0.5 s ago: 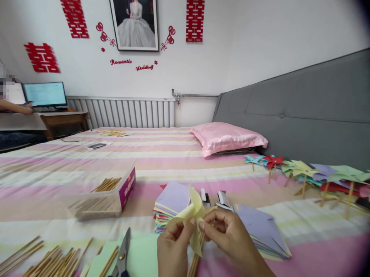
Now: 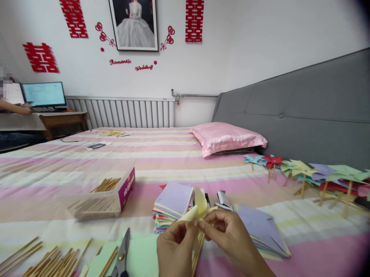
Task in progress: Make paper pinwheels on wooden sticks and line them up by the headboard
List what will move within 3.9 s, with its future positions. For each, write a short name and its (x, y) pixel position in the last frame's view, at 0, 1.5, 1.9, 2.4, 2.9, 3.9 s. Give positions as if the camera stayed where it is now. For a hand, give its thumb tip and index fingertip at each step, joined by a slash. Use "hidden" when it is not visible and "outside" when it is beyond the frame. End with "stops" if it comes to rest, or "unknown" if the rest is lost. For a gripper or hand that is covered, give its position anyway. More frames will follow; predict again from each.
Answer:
yellow paper pinwheel: (196, 214) (196, 222) (195, 221) (193, 220) (183, 216) (184, 217)
left hand: (200, 221)/(200, 227) (195, 220)/(197, 221) (194, 219)/(193, 228) (192, 219)/(193, 223) (184, 217)/(183, 216) (185, 218)/(184, 220)
right hand: (198, 221)/(202, 229) (226, 222)/(219, 225) (227, 225)/(220, 227) (225, 219)/(220, 222) (218, 239)/(213, 244) (215, 230)/(210, 236)

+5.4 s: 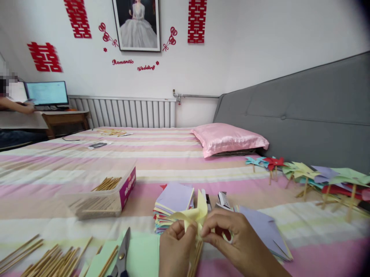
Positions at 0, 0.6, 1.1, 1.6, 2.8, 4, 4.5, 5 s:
yellow paper pinwheel: (196, 216) (199, 220) (199, 220) (199, 219) (207, 227) (205, 225) (209, 225) (231, 206)
wooden stick: (195, 260) hidden hidden hidden hidden hidden hidden (204, 231)
left hand: (199, 221)/(196, 232) (206, 223)/(203, 232) (206, 223)/(203, 234) (205, 224)/(203, 233) (206, 225)/(208, 227) (210, 227)/(208, 229) (209, 230)/(211, 234) (198, 228)/(203, 240)
right hand: (205, 235)/(204, 241) (206, 227)/(204, 231) (207, 227)/(206, 234) (207, 225)/(212, 226) (207, 229)/(199, 223) (207, 229)/(199, 223) (205, 228)/(201, 222) (229, 201)/(222, 196)

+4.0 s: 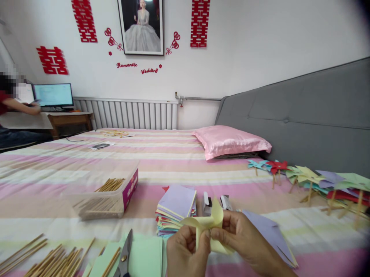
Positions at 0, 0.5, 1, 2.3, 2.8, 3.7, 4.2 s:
yellow paper pinwheel: (209, 228) (213, 228) (235, 210) (248, 228) (236, 242) (221, 237) (220, 237)
wooden stick: hidden hidden (207, 234) (202, 215) (213, 222) (208, 224) (208, 224)
left hand: (214, 230)/(212, 232) (213, 233)/(214, 237) (202, 231)/(206, 244) (212, 226)/(208, 227) (210, 229)/(216, 229) (204, 229)/(211, 229) (203, 228)/(211, 236)
right hand: (211, 232)/(203, 226) (209, 231)/(205, 225) (233, 204)/(226, 199) (247, 212)/(241, 211) (232, 230)/(235, 233) (223, 230)/(221, 227) (223, 230)/(221, 228)

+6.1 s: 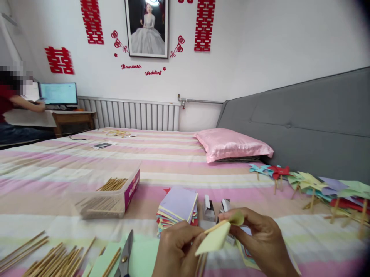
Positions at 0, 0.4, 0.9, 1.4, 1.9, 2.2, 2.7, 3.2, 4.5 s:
yellow paper pinwheel: (221, 232) (224, 234) (229, 227) (222, 232) (221, 223) (212, 203) (205, 195) (207, 195) (207, 190)
wooden stick: (209, 230) (213, 227) (214, 226) (211, 228) (201, 231) (201, 225) (202, 221) (204, 222) (211, 220)
small metal thumbtack: hidden hidden hidden hidden hidden (210, 202) (204, 194) (207, 195) (207, 189)
left hand: (206, 236)/(213, 238) (207, 235)/(216, 229) (207, 234)/(214, 226) (208, 234)/(217, 232) (200, 235)/(210, 228) (203, 231)/(206, 240) (208, 228)/(210, 230) (209, 227)/(212, 232) (225, 238)/(225, 254)
right hand: (223, 225)/(223, 221) (225, 224)/(226, 213) (229, 221)/(232, 197) (227, 221)/(225, 213) (224, 216)/(223, 215) (233, 204)/(231, 191) (221, 211)/(219, 224) (227, 204)/(223, 216) (210, 230)/(216, 223)

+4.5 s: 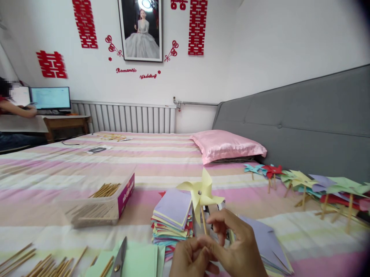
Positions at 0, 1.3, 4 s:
yellow paper pinwheel: (200, 193) (196, 192) (210, 197)
wooden stick: (204, 223) (202, 226) (210, 232)
small metal thumbtack: (200, 192) (196, 191) (210, 196)
left hand: (217, 241)/(219, 257) (214, 240)/(214, 249) (218, 246)/(217, 256)
right hand: (203, 233)/(208, 227) (213, 222)/(211, 223) (235, 197)/(229, 195)

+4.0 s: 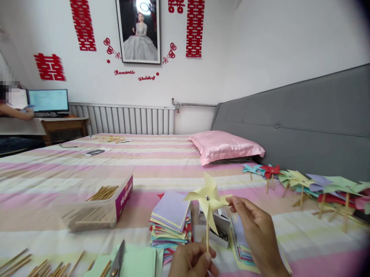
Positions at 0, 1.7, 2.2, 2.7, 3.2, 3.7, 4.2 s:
yellow paper pinwheel: (208, 199) (221, 207) (221, 208) (204, 198) (214, 216) (237, 262) (231, 266)
wooden stick: (208, 234) hidden hidden (203, 229) (216, 255) outside outside
small metal thumbtack: (208, 198) hidden hidden (203, 197) (213, 215) (237, 262) (230, 265)
right hand: (233, 198)/(227, 196) (221, 206)/(222, 215) (221, 206)/(219, 209) (237, 195)/(229, 193) (232, 267)/(223, 255) outside outside

